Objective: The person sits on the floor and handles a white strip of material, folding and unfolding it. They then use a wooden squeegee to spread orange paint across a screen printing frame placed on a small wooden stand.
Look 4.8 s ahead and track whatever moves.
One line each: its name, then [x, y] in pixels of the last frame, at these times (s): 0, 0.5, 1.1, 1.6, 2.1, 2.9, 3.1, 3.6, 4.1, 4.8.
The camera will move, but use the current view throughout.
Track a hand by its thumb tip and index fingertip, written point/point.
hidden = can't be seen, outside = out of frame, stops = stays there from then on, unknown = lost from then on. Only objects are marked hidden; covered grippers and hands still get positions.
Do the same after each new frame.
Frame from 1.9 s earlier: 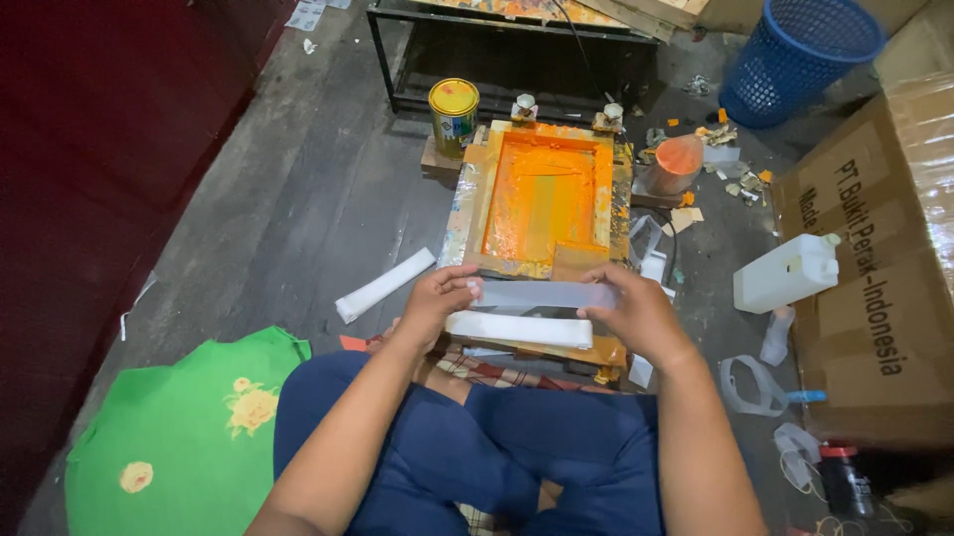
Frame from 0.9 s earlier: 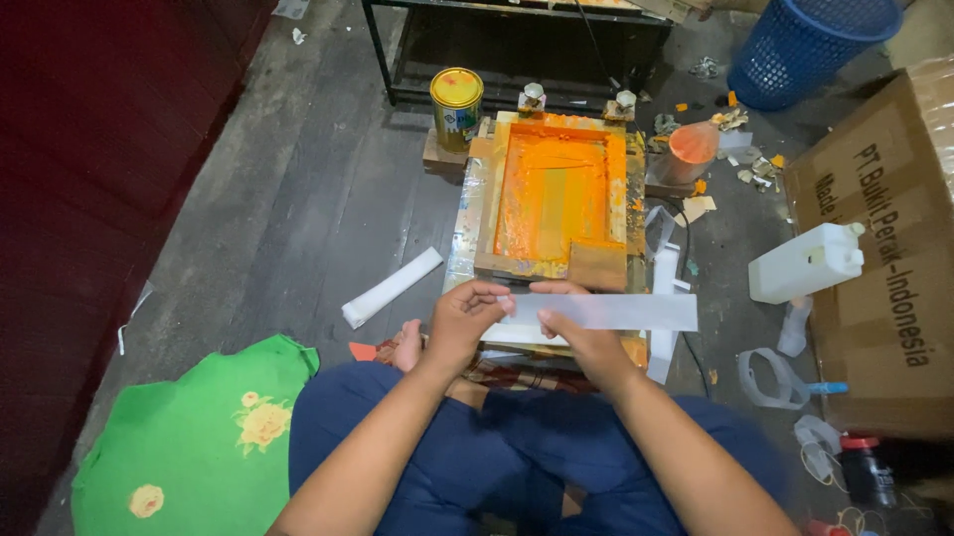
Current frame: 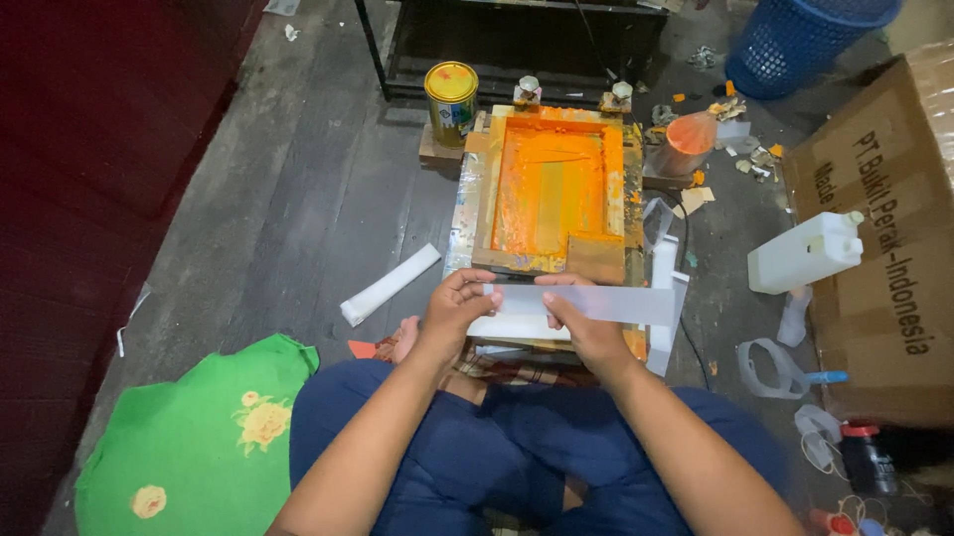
translucent white strip: [578, 302] [555, 289] [528, 274] [527, 274] [496, 281] [517, 277] [531, 271] [537, 267] stops
left hand: [499, 297]/[492, 279] [481, 283]/[474, 266] [462, 271]/[454, 252] [457, 269]/[449, 250] [508, 297]/[517, 296] [478, 273]/[478, 265] [466, 268]/[464, 260] [463, 268]/[459, 255] [464, 269]/[461, 261] [456, 275]/[464, 258]
right hand: [547, 295]/[539, 282] [574, 282]/[566, 269] [602, 267]/[597, 253] [601, 269]/[599, 257] [570, 282]/[568, 267] [591, 277]/[595, 266] [605, 270]/[609, 261] [610, 266]/[607, 258] [623, 271]/[609, 260] [638, 274]/[622, 264]

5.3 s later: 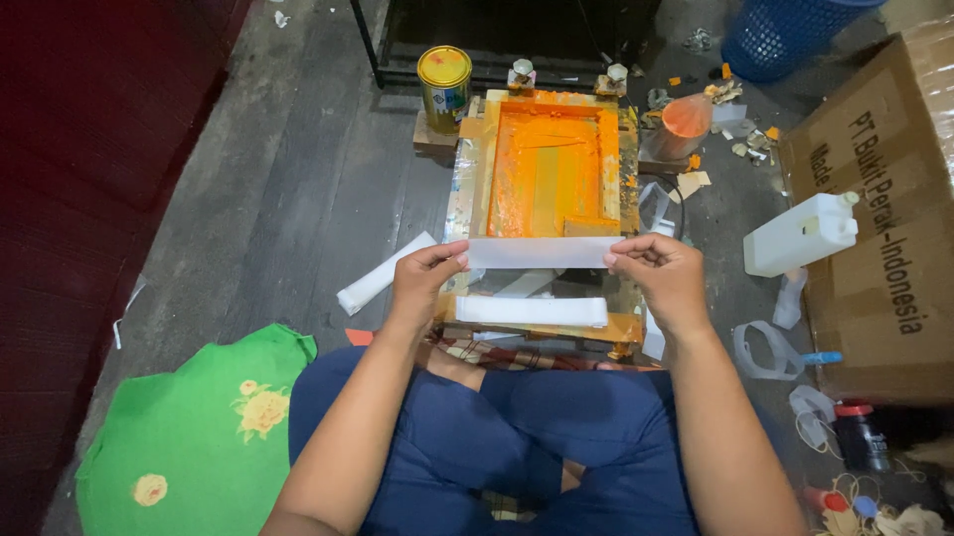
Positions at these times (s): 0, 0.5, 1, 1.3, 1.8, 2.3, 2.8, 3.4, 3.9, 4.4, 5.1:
translucent white strip: [543, 253] [547, 249] [559, 260] [574, 275] [579, 292] [578, 283] [543, 272] [523, 255] [537, 276] [528, 311] [528, 325]
left hand: [467, 260]/[461, 242] [469, 258]/[462, 241] [480, 267]/[473, 250] [493, 277]/[487, 259] [513, 295]/[509, 277] [500, 287]/[496, 268] [466, 268]/[464, 250] [450, 258]/[437, 251] [505, 342]/[514, 308] [504, 356]/[514, 325] [509, 365]/[514, 336]
right hand: [606, 260]/[614, 246] [609, 252]/[615, 219] [564, 270]/[560, 242] [542, 276]/[536, 252] [522, 287]/[511, 268] [536, 277]/[526, 260] [551, 269]/[544, 254] [580, 251]/[577, 244] [557, 211]/[567, 218] [571, 274]/[571, 228] [577, 244]/[580, 222]

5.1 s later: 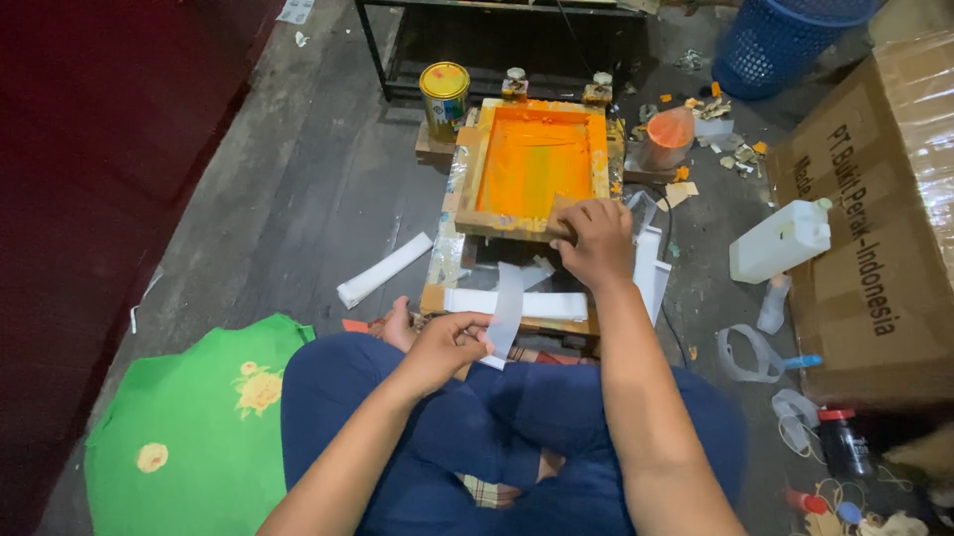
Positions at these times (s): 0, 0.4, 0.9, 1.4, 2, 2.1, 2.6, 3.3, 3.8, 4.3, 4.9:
translucent white strip: [508, 310] [524, 244] [521, 238] [529, 239] [531, 243] [530, 245] [528, 262] stops
wooden squeegee: [571, 216] [585, 169] [586, 162] [586, 166] [584, 174] [583, 179] [570, 224] [564, 250] [553, 210] [535, 194] [529, 221]
wooden screen printing frame with orange paint: [537, 168] [543, 144] [542, 143] [544, 145] [543, 150] [543, 152] [539, 173] stops
left hand: [489, 347]/[496, 322] [508, 281]/[506, 251] [520, 286]/[515, 274] [544, 297]/[533, 272] [545, 301]/[537, 277] [545, 300]/[536, 277] [529, 295]/[524, 277] [494, 280]/[480, 253] [494, 260]/[478, 239] [497, 249]/[478, 222] [494, 276]/[477, 247]
right hand: [562, 242]/[563, 220] [567, 203]/[577, 170] [566, 204]/[578, 169] [567, 208]/[578, 172] [565, 215]/[576, 182] [567, 221]/[576, 185] [561, 250]/[557, 212] [569, 271]/[561, 236] [570, 219]/[555, 207] [549, 214]/[538, 188] [555, 232]/[547, 237]

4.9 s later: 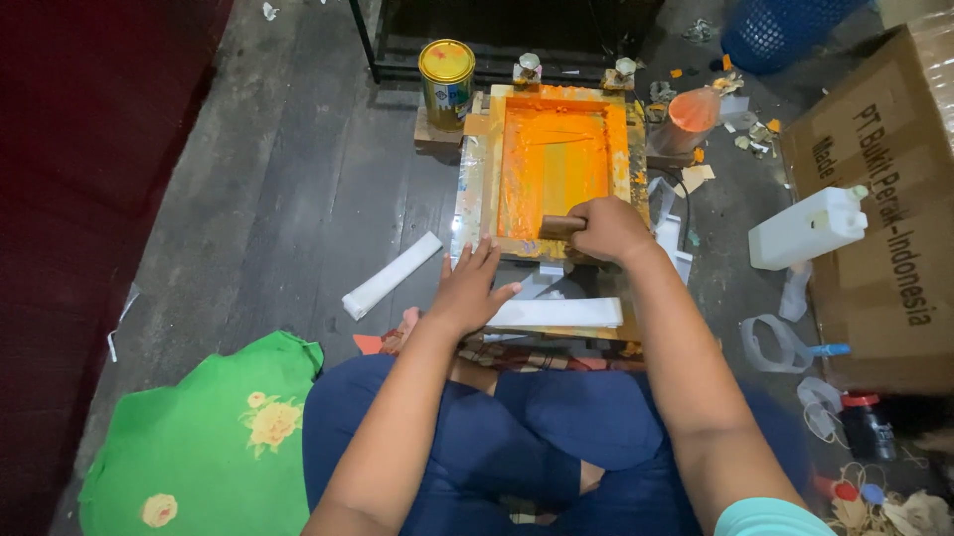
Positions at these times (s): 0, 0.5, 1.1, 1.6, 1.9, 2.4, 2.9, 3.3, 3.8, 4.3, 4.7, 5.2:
wooden squeegee: [566, 228] [566, 190] [566, 220] [568, 213] [562, 192] [560, 216] [564, 220] [561, 194] [561, 219] [564, 220] [560, 188] [558, 228]
left hand: [521, 285]/[497, 250] [523, 259]/[497, 226] [522, 269]/[498, 234] [521, 275]/[496, 240] [522, 260]/[498, 225] [521, 266]/[497, 230] [519, 274]/[495, 240] [523, 262]/[498, 228] [519, 272]/[496, 237] [519, 276]/[495, 242] [520, 257]/[496, 225] [518, 272]/[495, 239]
right hand: [586, 234]/[576, 238] [582, 198]/[567, 182] [577, 232]/[562, 210] [586, 220]/[578, 220] [579, 202]/[561, 183] [570, 228]/[552, 202] [579, 228]/[567, 222] [576, 205]/[562, 182] [570, 229]/[554, 206] [580, 228]/[571, 228] [573, 196]/[559, 181] [571, 236]/[554, 220]

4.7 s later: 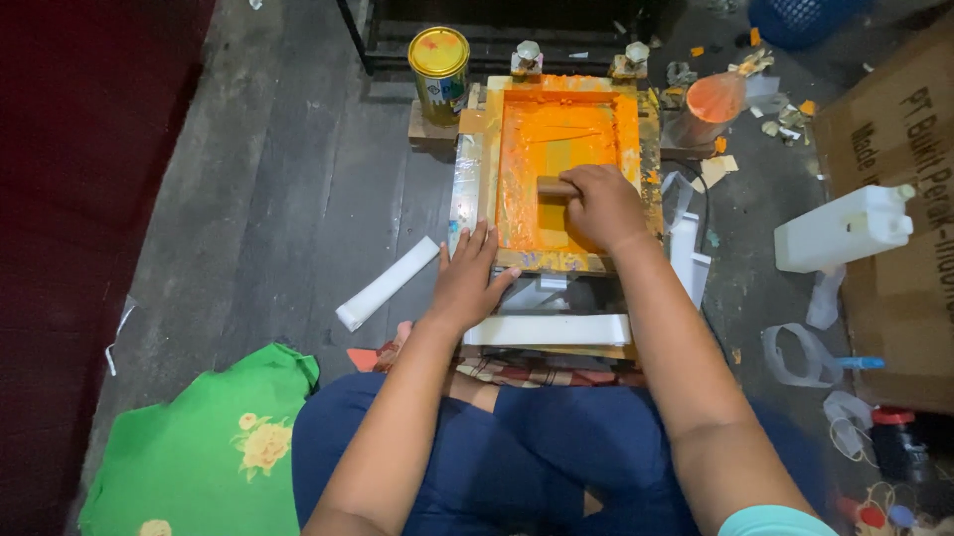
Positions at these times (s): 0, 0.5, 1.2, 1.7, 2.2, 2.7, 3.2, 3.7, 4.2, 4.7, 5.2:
wooden squeegee: [563, 189] [561, 235] [568, 195] [567, 218] [571, 237] [564, 189] [564, 244] [567, 207] [560, 204] [563, 246] [566, 197]
left hand: [519, 268]/[495, 231] [516, 285]/[493, 247] [518, 274]/[493, 239] [516, 282]/[492, 239] [516, 297]/[493, 256] [520, 274]/[495, 234] [516, 295]/[492, 256] [517, 281]/[492, 243] [520, 276]/[494, 238] [516, 299]/[492, 257] [520, 278]/[494, 242]
right hand: [577, 197]/[562, 181] [574, 244]/[557, 226] [581, 212]/[568, 190] [574, 232]/[558, 206] [585, 245]/[571, 238] [575, 206]/[561, 183] [579, 252]/[568, 249] [584, 212]/[568, 203] [572, 223]/[555, 192] [578, 256]/[557, 243] [583, 210]/[565, 189]

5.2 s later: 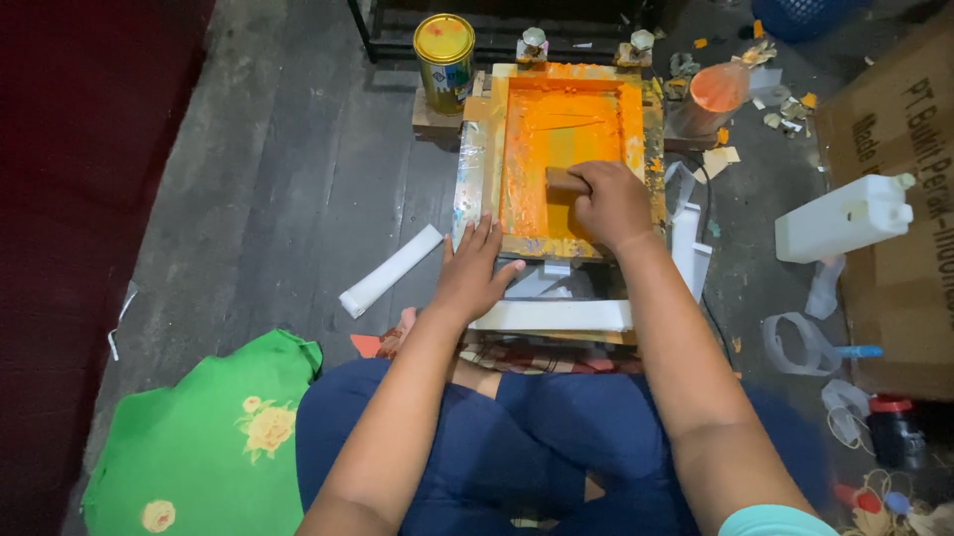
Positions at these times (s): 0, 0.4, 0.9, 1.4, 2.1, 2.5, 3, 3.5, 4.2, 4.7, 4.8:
wooden squeegee: [571, 182] [567, 190] [569, 230] [573, 179] [567, 228] [566, 215] [566, 189] [567, 230] [567, 185] [566, 227] [566, 233]
left hand: [524, 260]/[499, 225] [525, 262]/[499, 224] [521, 286]/[497, 245] [523, 261]/[497, 225] [521, 281]/[496, 241] [521, 277]/[497, 238] [525, 261]/[498, 223] [521, 286]/[496, 245] [524, 260]/[497, 222] [519, 282]/[496, 241] [520, 286]/[496, 246]
right hand: [588, 195]/[570, 175] [578, 206]/[558, 181] [586, 242]/[562, 228] [593, 195]/[572, 170] [585, 238]/[563, 220] [591, 219]/[565, 207] [582, 204]/[565, 179] [584, 244]/[564, 221] [581, 200]/[566, 172] [582, 237]/[561, 211] [584, 245]/[560, 228]

